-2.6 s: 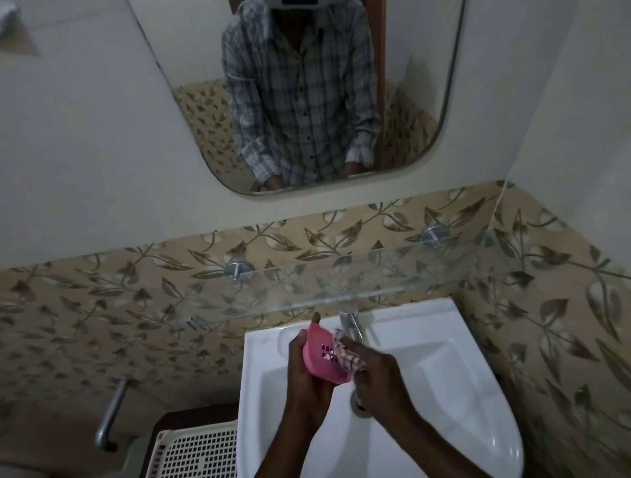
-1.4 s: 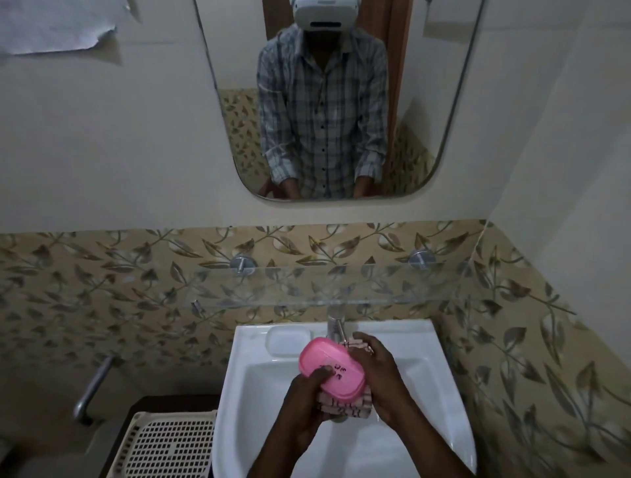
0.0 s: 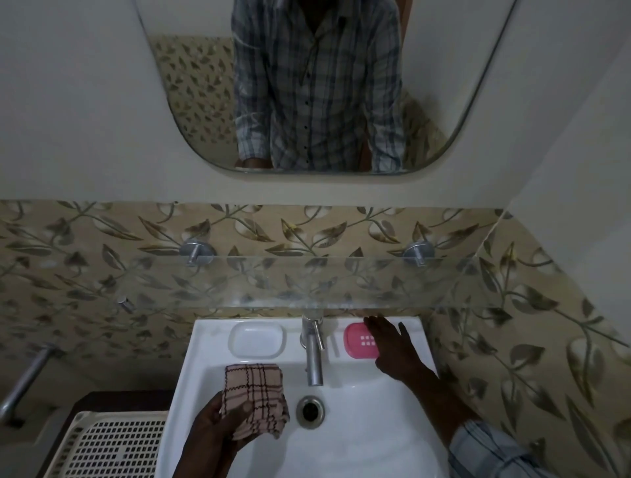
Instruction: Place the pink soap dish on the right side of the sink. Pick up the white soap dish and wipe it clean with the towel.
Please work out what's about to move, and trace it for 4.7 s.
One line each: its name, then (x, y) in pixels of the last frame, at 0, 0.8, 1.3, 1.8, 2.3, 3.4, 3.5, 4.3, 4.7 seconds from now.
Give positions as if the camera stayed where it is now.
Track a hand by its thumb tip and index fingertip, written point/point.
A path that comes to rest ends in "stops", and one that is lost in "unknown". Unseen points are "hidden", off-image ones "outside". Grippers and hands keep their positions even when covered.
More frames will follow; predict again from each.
white soap dish lid with printed label: (257, 340) (257, 340) (257, 340) (255, 374) (256, 391) (275, 402) (277, 426) (279, 400) (266, 405)
checkered towel: (254, 399) (314, 404) (333, 431) (350, 457) (360, 455) (377, 457) (376, 455) (345, 430) (337, 403)
left hand: (252, 410)/(256, 386) (304, 406)/(307, 391) unknown
right hand: (385, 354)/(372, 315) (317, 409)/(314, 393) unknown

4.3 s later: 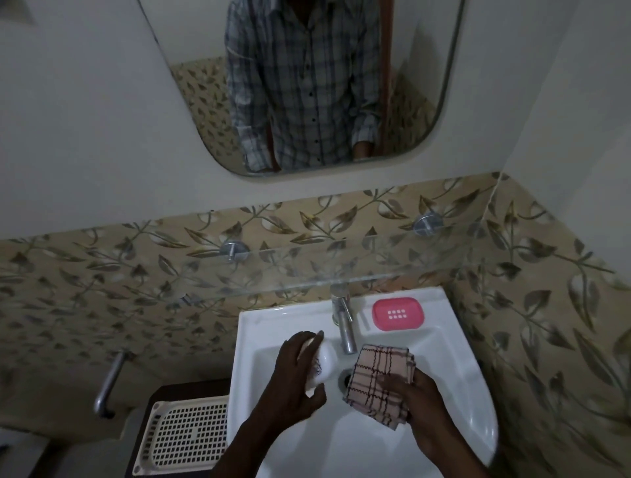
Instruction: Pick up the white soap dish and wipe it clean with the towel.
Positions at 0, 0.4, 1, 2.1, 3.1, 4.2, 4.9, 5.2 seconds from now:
white soap dish lid with printed label: (319, 363) (309, 370) (304, 373) (314, 354) (310, 368) (309, 373) (321, 350) (313, 350)
checkered towel: (380, 384) (370, 362) (322, 388) (332, 378) (320, 363) (322, 357) (336, 351) (332, 356)
left hand: (322, 387)/(320, 333) (286, 341)/(311, 352) (307, 330)/(332, 352) (294, 316)/(333, 350) (312, 334)/(345, 357) (296, 332)/(335, 360) (326, 346)/(330, 357) (318, 350)/(324, 348)
right hand: (380, 384)/(379, 370) (365, 361)/(369, 336) (329, 392)/(307, 388) (333, 377)/(319, 379) (324, 390)/(308, 380) (335, 373)/(321, 371) (351, 340)/(332, 341) (337, 357)/(334, 329)

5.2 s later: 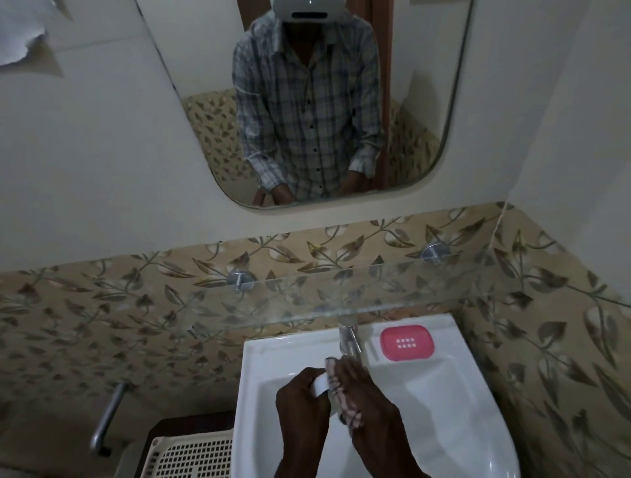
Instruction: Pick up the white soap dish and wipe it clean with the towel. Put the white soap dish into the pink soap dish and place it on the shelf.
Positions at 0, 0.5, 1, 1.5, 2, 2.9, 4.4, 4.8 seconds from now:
white soap dish lid with printed label: (322, 385) (340, 379) (337, 381) (335, 385) (337, 397) (327, 367) (266, 421) (303, 381)
checkered towel: (342, 392) (369, 394) (350, 384) (365, 384) (338, 366) (360, 375) (300, 339) (297, 353)
left hand: (328, 385)/(334, 383) (336, 389)/(341, 377) (333, 378)/(335, 381) (321, 399)/(325, 399) (327, 376)/(328, 381) (311, 343)/(289, 355) (228, 407)/(257, 404) (278, 371)/(302, 368)
right hand: (347, 393)/(344, 362) (363, 390)/(349, 365) (364, 397)/(353, 363) (361, 371)/(349, 364) (345, 381)/(337, 354) (354, 385)/(355, 350) (285, 360)/(301, 329) (287, 412)/(294, 367)

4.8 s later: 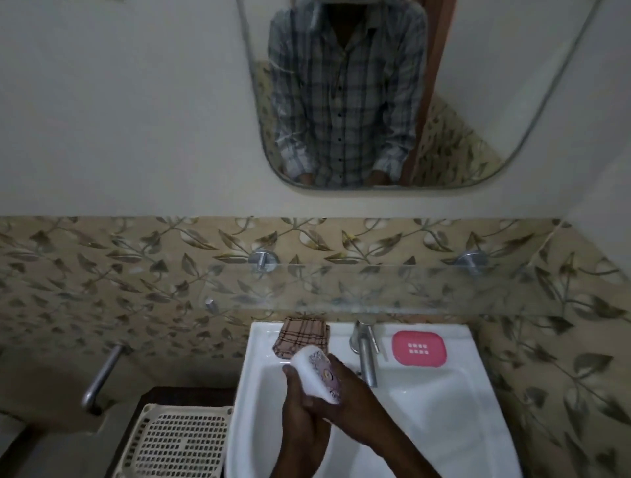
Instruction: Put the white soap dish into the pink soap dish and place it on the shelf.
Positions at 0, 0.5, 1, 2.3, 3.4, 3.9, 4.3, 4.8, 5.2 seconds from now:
pink soap dish: (419, 348) (419, 348) (419, 348) (361, 370) (386, 355) (372, 287) (367, 294) stops
white soap dish lid with printed label: (317, 375) (436, 343) (413, 345) (364, 354) (388, 331) (373, 266) (368, 274) stops
left hand: (292, 359)/(314, 359) (281, 366)/(312, 358) (264, 376)/(297, 363) (371, 369)/(355, 326) (360, 328)/(349, 331) (350, 259)/(338, 275) (346, 265)/(337, 282) (348, 266)/(329, 280) (271, 310)/(296, 329)
right hand: (301, 404)/(311, 359) (442, 373)/(438, 323) (425, 369)/(408, 321) (371, 409)/(351, 351) (407, 323)/(411, 332) (395, 263)/(402, 259) (390, 273)/(397, 267) (389, 270)/(398, 266) (356, 313)/(356, 324)

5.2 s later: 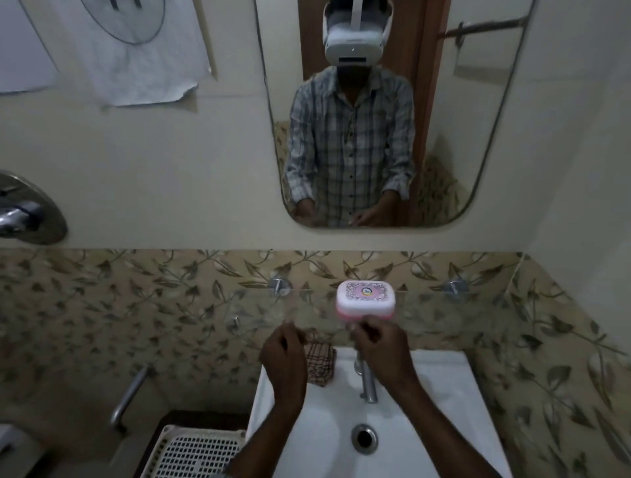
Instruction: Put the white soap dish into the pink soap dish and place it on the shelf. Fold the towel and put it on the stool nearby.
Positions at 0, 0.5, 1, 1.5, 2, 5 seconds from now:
checkered towel: (317, 363) (313, 362) (319, 365) (341, 369) (357, 378) (198, 460)
left hand: (287, 323)/(306, 338) (296, 356)/(291, 361) (323, 357)/(330, 351) (339, 367)/(342, 377) (363, 380)/(353, 351) (186, 465)/(183, 464)
right hand: (353, 324)/(353, 334) (325, 385)/(329, 379) (321, 377)/(335, 373) (339, 375)/(336, 368) (358, 366)/(353, 372) (232, 459)/(239, 452)

